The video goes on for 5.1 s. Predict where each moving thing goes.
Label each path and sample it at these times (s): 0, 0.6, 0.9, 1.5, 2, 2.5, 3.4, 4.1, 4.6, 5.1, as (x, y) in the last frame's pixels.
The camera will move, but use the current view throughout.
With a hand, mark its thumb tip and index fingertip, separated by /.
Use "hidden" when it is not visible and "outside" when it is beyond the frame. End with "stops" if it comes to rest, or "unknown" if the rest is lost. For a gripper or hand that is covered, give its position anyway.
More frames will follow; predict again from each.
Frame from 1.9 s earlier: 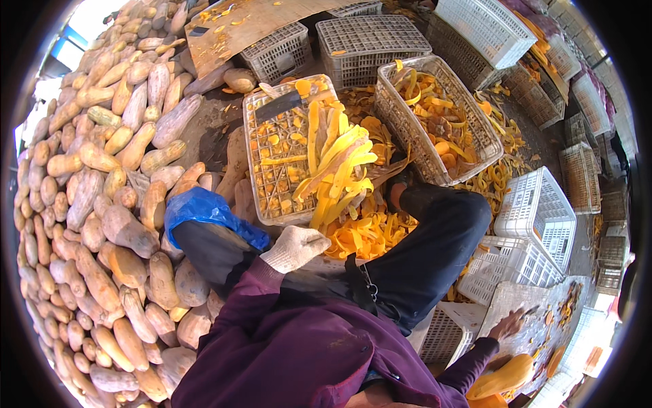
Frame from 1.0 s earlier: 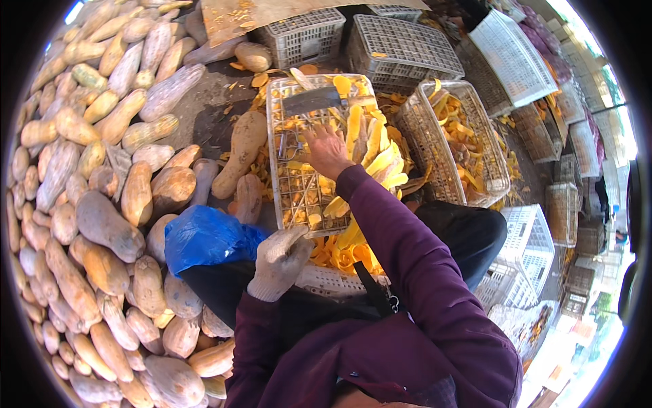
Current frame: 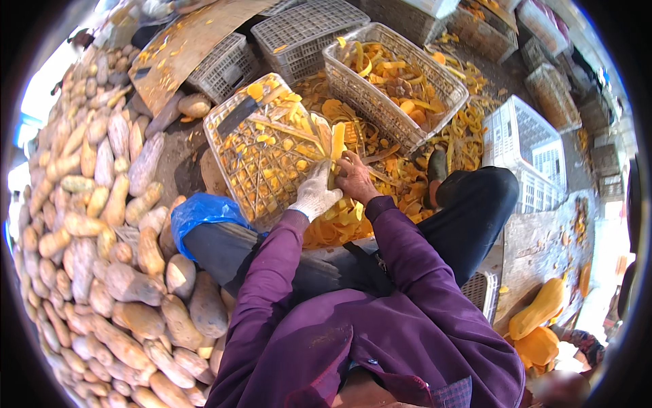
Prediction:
bunch of long squash peel strips: (336, 153) (356, 180) (347, 186) (367, 185) (406, 46) hidden hidden hidden hidden hidden
bunch of curly orange peels: (336, 224) (336, 224) (336, 224) (336, 224) (336, 224) (364, 214) (357, 230) (406, 116) (394, 70) (394, 70)
left hand: (338, 192)/(325, 161) (339, 118)/(323, 108) (322, 146)/(326, 143) (375, 169)/(371, 178) (384, 48)/(387, 47) (359, 235)/(354, 238) (331, 228)/(340, 233) (373, 131)/(384, 128) (354, 94)/(347, 90) (309, 239)/(299, 238)
right hand: (337, 179)/(336, 163) (416, 207)/(418, 221) (403, 202)/(410, 215) (387, 171)/(380, 176) (408, 59)/(407, 58) (411, 186)/(416, 187) (362, 208)/(359, 219) (420, 99)/(415, 96) (422, 88)/(422, 90) (410, 169)/(417, 173)

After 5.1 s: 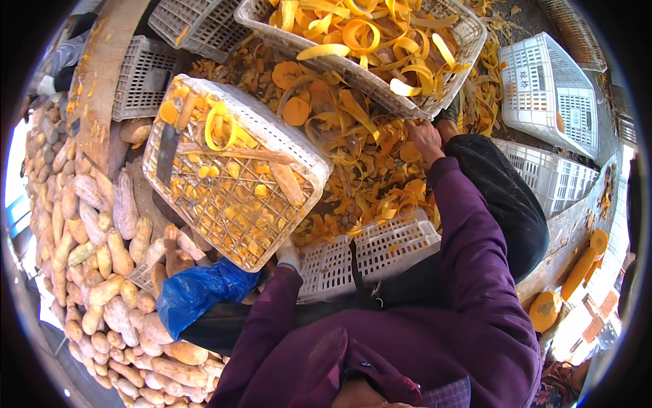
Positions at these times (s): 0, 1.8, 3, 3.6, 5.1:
bunch of mixed peel scraps: (362, 168) (356, 154) (391, 78) hidden hidden
handful of small squash scraps: hidden hidden (390, 208) (373, 196) (501, 69)
left hand: (304, 238)/(294, 235) (340, 178)/(358, 188) (333, 79)/(320, 73) (303, 220)/(311, 224) (337, 80)/(308, 45)
right hand: (407, 125)/(417, 126) (361, 148)/(361, 132) (394, 61)/(400, 32) (413, 169)/(425, 159) (471, 98)/(494, 52)

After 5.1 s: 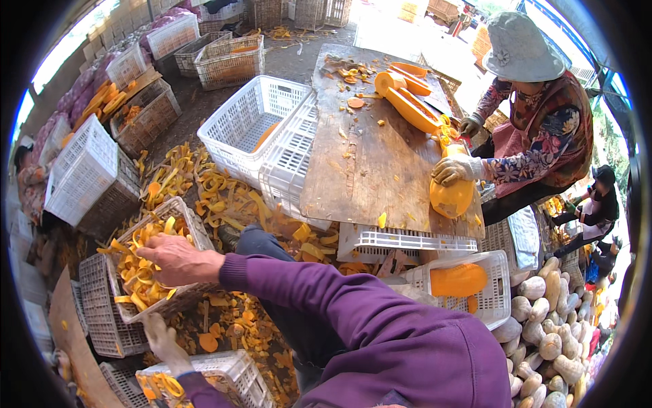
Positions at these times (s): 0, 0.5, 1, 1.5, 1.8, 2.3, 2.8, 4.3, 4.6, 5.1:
peel-stained white lattice crate: (209, 382) (209, 382) (203, 390) (207, 402) (214, 401) outside outside (212, 371) stops
handful of small squash scraps: (141, 267) (160, 263) hidden hidden hidden hidden hidden hidden hidden hidden
left hand: (154, 318)/(143, 314) (268, 369)/(256, 358) (270, 383)/(253, 372) (269, 385)/(260, 379) (262, 382)/(257, 379) (278, 393)/(271, 390) outside outside outside outside
right hand: (162, 275)/(145, 254) (198, 270)/(181, 255) (195, 271)/(186, 262) (189, 284)/(184, 280) (195, 281)/(192, 279) (193, 295)/(179, 285) (193, 342)/(178, 333) (242, 352)/(238, 346) stops

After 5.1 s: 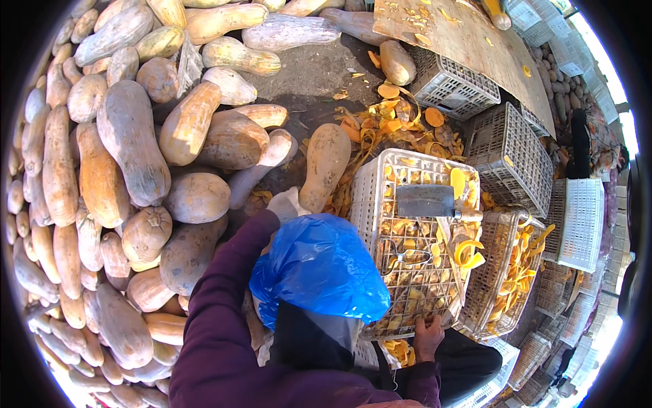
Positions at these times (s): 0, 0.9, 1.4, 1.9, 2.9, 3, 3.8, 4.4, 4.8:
long tan squash: (323, 171) (263, 246) (237, 336) (247, 399) (352, 328) (355, 328) (411, 251) (409, 255) (419, 266)
metal vegetable peeler: hidden hidden hidden hidden (403, 266) (404, 257) (461, 274) (458, 214) (458, 195)
left hand: (306, 211)/(295, 194) (245, 254)/(269, 252) (204, 337)/(232, 313) outside/(226, 361) (325, 351)/(340, 311) (327, 351)/(342, 313) (409, 260)/(397, 242) (433, 227)/(429, 189) (438, 231)/(438, 200)
right hand: (421, 318)/(427, 321) (436, 311)/(442, 301) (216, 354)/(233, 325) outside (398, 281)/(415, 256) (399, 274)/(414, 249) (458, 295)/(452, 284) (457, 227)/(450, 224) (458, 212)/(452, 214)

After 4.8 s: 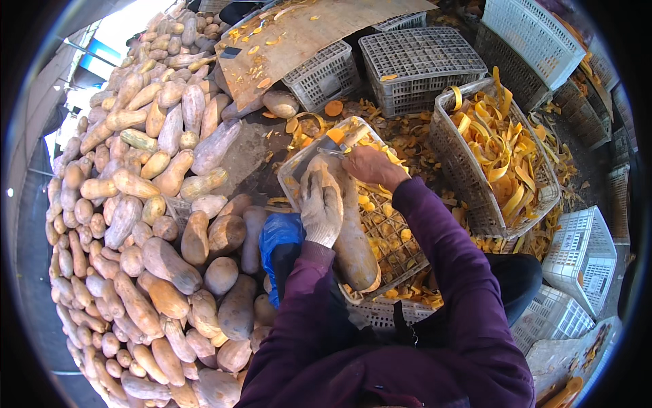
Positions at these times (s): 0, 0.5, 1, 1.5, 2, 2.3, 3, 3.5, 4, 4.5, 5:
long tan squash: (344, 222) (349, 220) (355, 219) (352, 219) (339, 217) (324, 220) (353, 213) (353, 224) (345, 239) (352, 225) (347, 213)
metal vegetable peeler: (336, 152) (352, 165) (354, 150) (351, 150) (360, 176) (367, 194) (345, 146) (365, 151) (347, 157) (352, 174) (383, 302)
left hand: (331, 189)/(316, 171) (334, 181)/(321, 163) (344, 182)/(330, 163) (338, 180)/(326, 162) (323, 175)/(311, 165) (315, 199)/(289, 185) (337, 196)/(325, 192) (330, 238)/(352, 228) (329, 265)/(349, 252) (334, 236)/(350, 227) (330, 222)/(345, 216)
right hand: (344, 162)/(354, 165) (357, 183)/(372, 185) (362, 165)/(371, 165) (355, 166)/(359, 171) (370, 301)/(373, 295) (368, 208)/(377, 208) (353, 161)/(358, 162) (370, 167)/(373, 167) (359, 169)/(364, 168) (357, 193)/(360, 197) (393, 294)/(398, 293)

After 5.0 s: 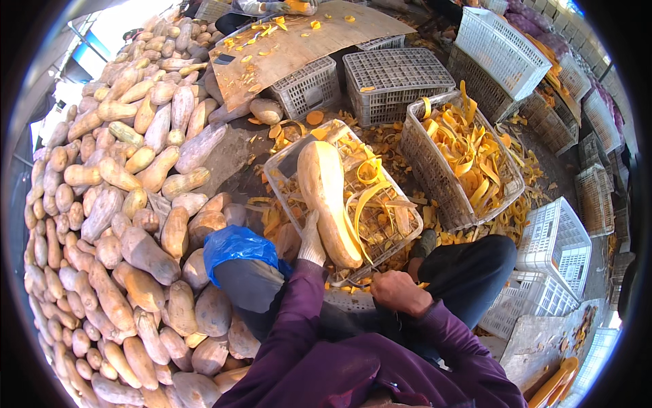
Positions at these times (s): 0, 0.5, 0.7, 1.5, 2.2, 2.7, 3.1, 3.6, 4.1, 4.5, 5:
long tan squash: (328, 204) (333, 208) (330, 206) (325, 200) (308, 206) (318, 207) (323, 206) (314, 197) (325, 203) stops
metal vegetable peeler: (365, 283) (332, 152) (332, 176) (353, 244) (328, 219) (316, 144) (325, 154) (334, 229) (330, 149) (311, 150) (324, 190)
left hand: (313, 211)/(325, 208) (315, 217)/(326, 217) (315, 214)/(328, 214) (304, 206)/(321, 199) (314, 240)/(330, 234) (331, 248)/(330, 242) (332, 244)/(334, 243) (313, 232)/(325, 229) (323, 240)/(333, 237) (323, 242)/(331, 240) (321, 235)/(334, 234)
right hand: (374, 274)/(379, 274) (339, 164)/(344, 166) (341, 188)/(345, 191) (364, 268)/(370, 258) (344, 228)/(348, 229) (324, 149)/(330, 147) (327, 172)/(332, 175) (345, 241)/(352, 244) (345, 161)/(351, 164) (321, 159)/(326, 163) (330, 201)/(335, 204)

